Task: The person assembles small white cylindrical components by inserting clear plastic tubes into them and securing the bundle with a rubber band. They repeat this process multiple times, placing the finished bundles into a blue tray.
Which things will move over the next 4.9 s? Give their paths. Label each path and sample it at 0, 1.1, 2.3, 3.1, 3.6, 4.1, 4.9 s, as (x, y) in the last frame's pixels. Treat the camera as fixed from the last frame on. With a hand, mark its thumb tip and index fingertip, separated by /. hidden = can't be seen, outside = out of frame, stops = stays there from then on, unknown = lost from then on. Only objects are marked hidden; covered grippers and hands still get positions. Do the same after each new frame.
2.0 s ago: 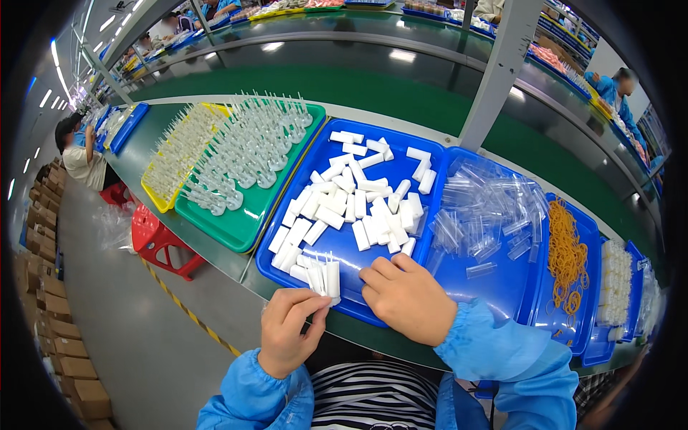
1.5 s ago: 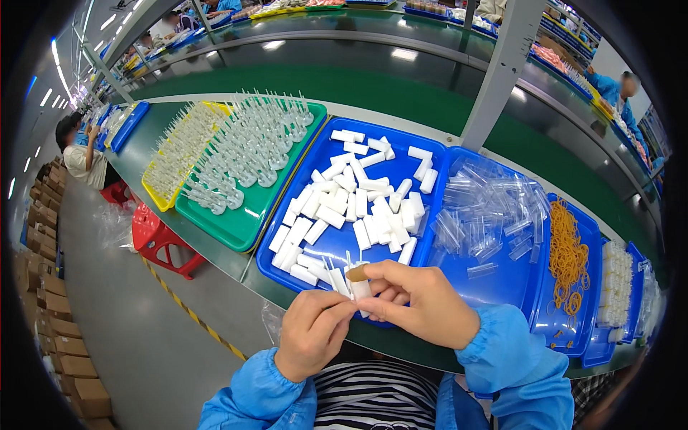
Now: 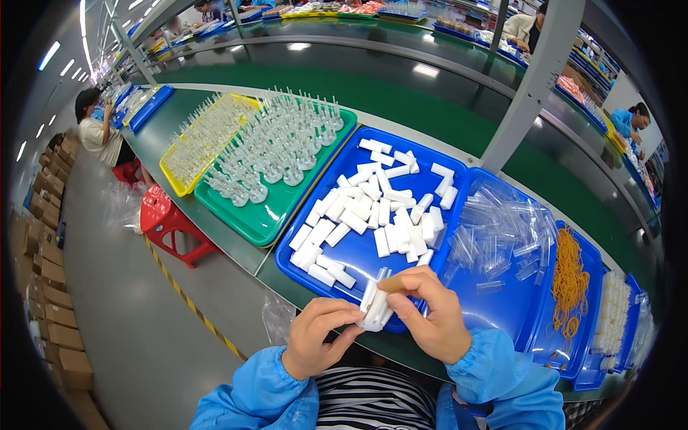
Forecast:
bundle of white pieces on a clear pronged holder: (374, 306) (372, 305) (425, 306) (446, 314) (413, 299) (423, 316) (428, 316)
white wedge piece: (342, 276) (386, 282) hidden hidden hidden hidden hidden
clear plastic tube: (490, 287) (490, 287) hidden hidden hidden (485, 293) (463, 306)
left hand: (359, 324)/(355, 313) (354, 341)/(375, 326) (412, 336)/(415, 307) (444, 335)/(451, 306) (398, 313)/(400, 285) (414, 333)/(421, 310) (425, 332)/(429, 311)
right hand: (391, 302)/(387, 283) (393, 277)/(397, 257) (448, 310)/(452, 289) (464, 324)/(473, 310) (462, 303)/(454, 287) (476, 299)/(488, 278) (446, 311)/(467, 292)

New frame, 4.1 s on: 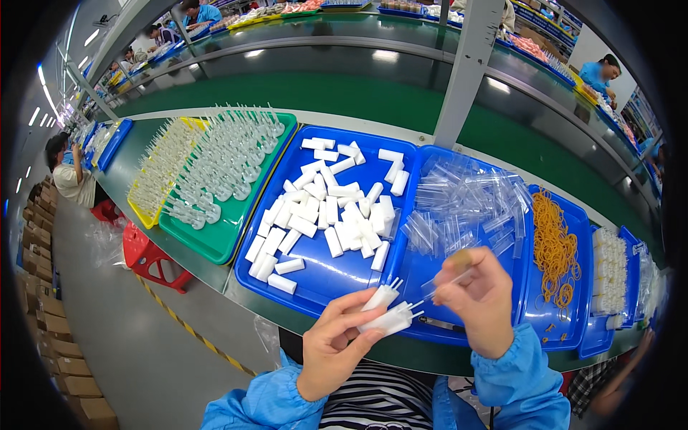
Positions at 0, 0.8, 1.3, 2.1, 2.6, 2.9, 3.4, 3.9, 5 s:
bundle of white pieces on a clear pronged holder: (386, 313) (393, 312) (409, 309) (408, 326) (421, 333) (416, 323) (408, 321) (403, 317) (402, 308)
clear plastic tube: (449, 282) (430, 297) (437, 299) (424, 331) hidden hidden hidden hidden hidden
clear plastic tube: hidden hidden hidden hidden (466, 270) (465, 278) (462, 294) (432, 307) (421, 311)
left hand: (380, 331)/(382, 307) (392, 328)/(392, 307) (409, 324)/(411, 300) (395, 353)/(391, 321) (410, 347)/(410, 314) (403, 340)/(395, 311) (392, 339)/(398, 319) (393, 335)/(395, 317) (393, 324)/(397, 302)
right hand: (435, 291)/(449, 265) (409, 306)/(431, 282) (429, 304)/(438, 288) (421, 343)/(430, 312) (433, 353)/(442, 330) (466, 289)/(463, 272) (463, 301)/(471, 266) (430, 317)/(440, 290) (426, 314)/(433, 291)

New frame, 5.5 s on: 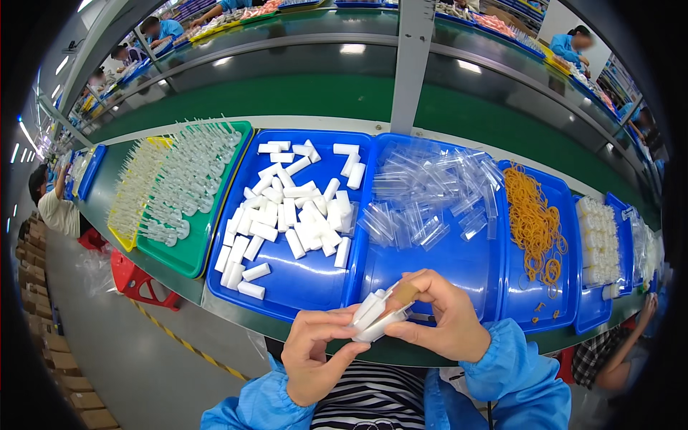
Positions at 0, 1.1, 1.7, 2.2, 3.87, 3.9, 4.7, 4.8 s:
clear plastic tube: hidden hidden (402, 288) (404, 308) hidden hidden hidden hidden
left hand: (368, 349)/(351, 327) (364, 333)/(365, 310) (365, 329)/(362, 305) (366, 328)/(363, 305) (364, 332)/(369, 311) stops
right hand: (391, 330)/(396, 300) (465, 274)/(456, 247) (403, 305)/(411, 266) (398, 320)/(410, 292) (448, 259)/(441, 242) (450, 260)/(442, 244) (400, 316)/(400, 274) (398, 319)/(401, 280)

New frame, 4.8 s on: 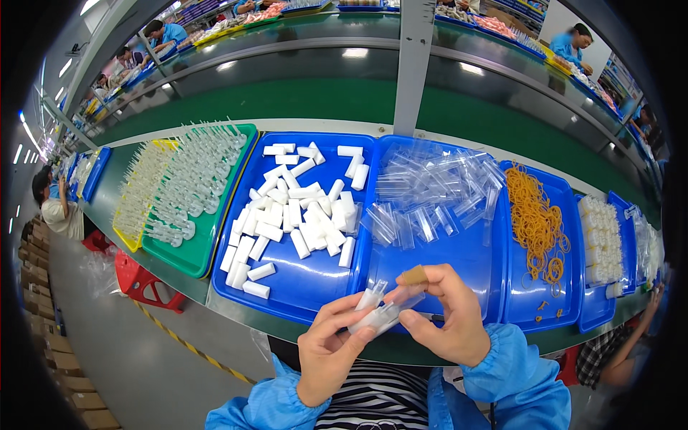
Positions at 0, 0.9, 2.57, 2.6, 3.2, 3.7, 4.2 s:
clear plastic tube: hidden hidden (449, 237) (450, 238) (406, 295) (409, 308) (390, 291)
left hand: (371, 331)/(370, 309) (373, 319)/(370, 295) (377, 328)/(380, 306) (379, 329)/(381, 307) (372, 329)/(371, 309) (377, 326)/(375, 309) (369, 318)/(368, 293)
right hand: (401, 316)/(404, 278) (394, 309)/(395, 289) (444, 262)/(448, 225) (441, 264)/(447, 224) (394, 306)/(416, 276) (394, 312)/(417, 285) (385, 311)/(401, 270)

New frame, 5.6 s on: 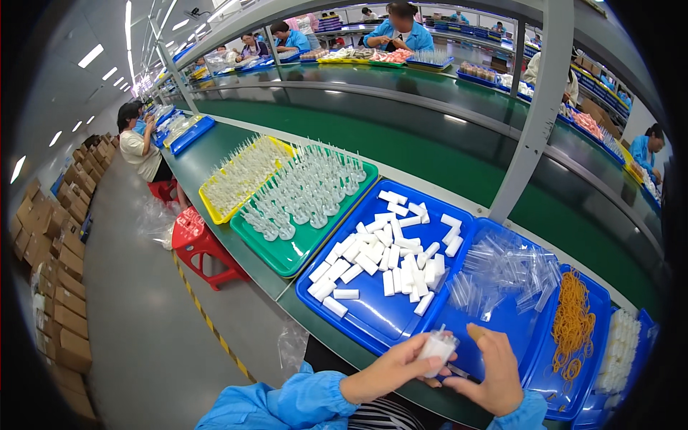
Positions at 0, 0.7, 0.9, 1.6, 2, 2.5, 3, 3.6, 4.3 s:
bundle of white pieces on a clear pronged holder: (436, 350) (416, 359) (408, 364) (417, 378) (416, 378) (419, 375) (414, 380) (433, 368) (452, 360)
black metal tweezers: (462, 373) (462, 357) (464, 350) (478, 349) (476, 350) (475, 351) (470, 350) (482, 364) (482, 364)
orange rubber band: hidden hidden hidden hidden hidden hidden hidden (558, 368) (482, 377)
left hand: (440, 359)/(448, 339) (431, 375)/(438, 352) (424, 384)/(429, 365) (428, 399)/(433, 391) (425, 398)/(432, 390) (426, 394)/(434, 387) (423, 408)/(431, 377) (441, 390)/(442, 365) (471, 380)/(469, 360)
right hand: (446, 384)/(466, 340) (472, 365)/(476, 361) (475, 359)/(479, 351) (487, 346)/(489, 337) (469, 356)/(482, 344) (473, 355)/(486, 338) (475, 365)/(477, 353) (557, 373)/(563, 368) (490, 378)/(488, 372)

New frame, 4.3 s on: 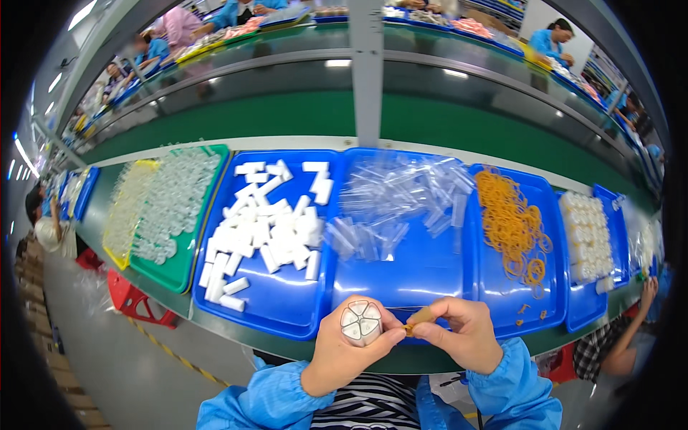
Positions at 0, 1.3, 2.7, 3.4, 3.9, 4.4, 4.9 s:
bundle of white pieces on a clear pronged holder: (361, 322) (300, 323) (302, 307) (382, 342) (297, 287) (359, 336) (385, 347)
orange rubber band: (409, 328) (344, 317) (366, 310) (363, 306) (361, 301) (396, 308) hidden
left hand: (397, 335)/(382, 315) (336, 325)/(320, 313) (335, 312)/(322, 301) (400, 348)/(399, 333) (328, 294)/(321, 276) (394, 348)/(365, 298) (388, 343)/(358, 277)
right hand: (420, 325)/(416, 318) (348, 328)/(341, 298) (441, 293)/(425, 306) (374, 381)/(355, 317) (522, 282)/(471, 273) (384, 347)/(391, 257) (362, 371)/(347, 321)

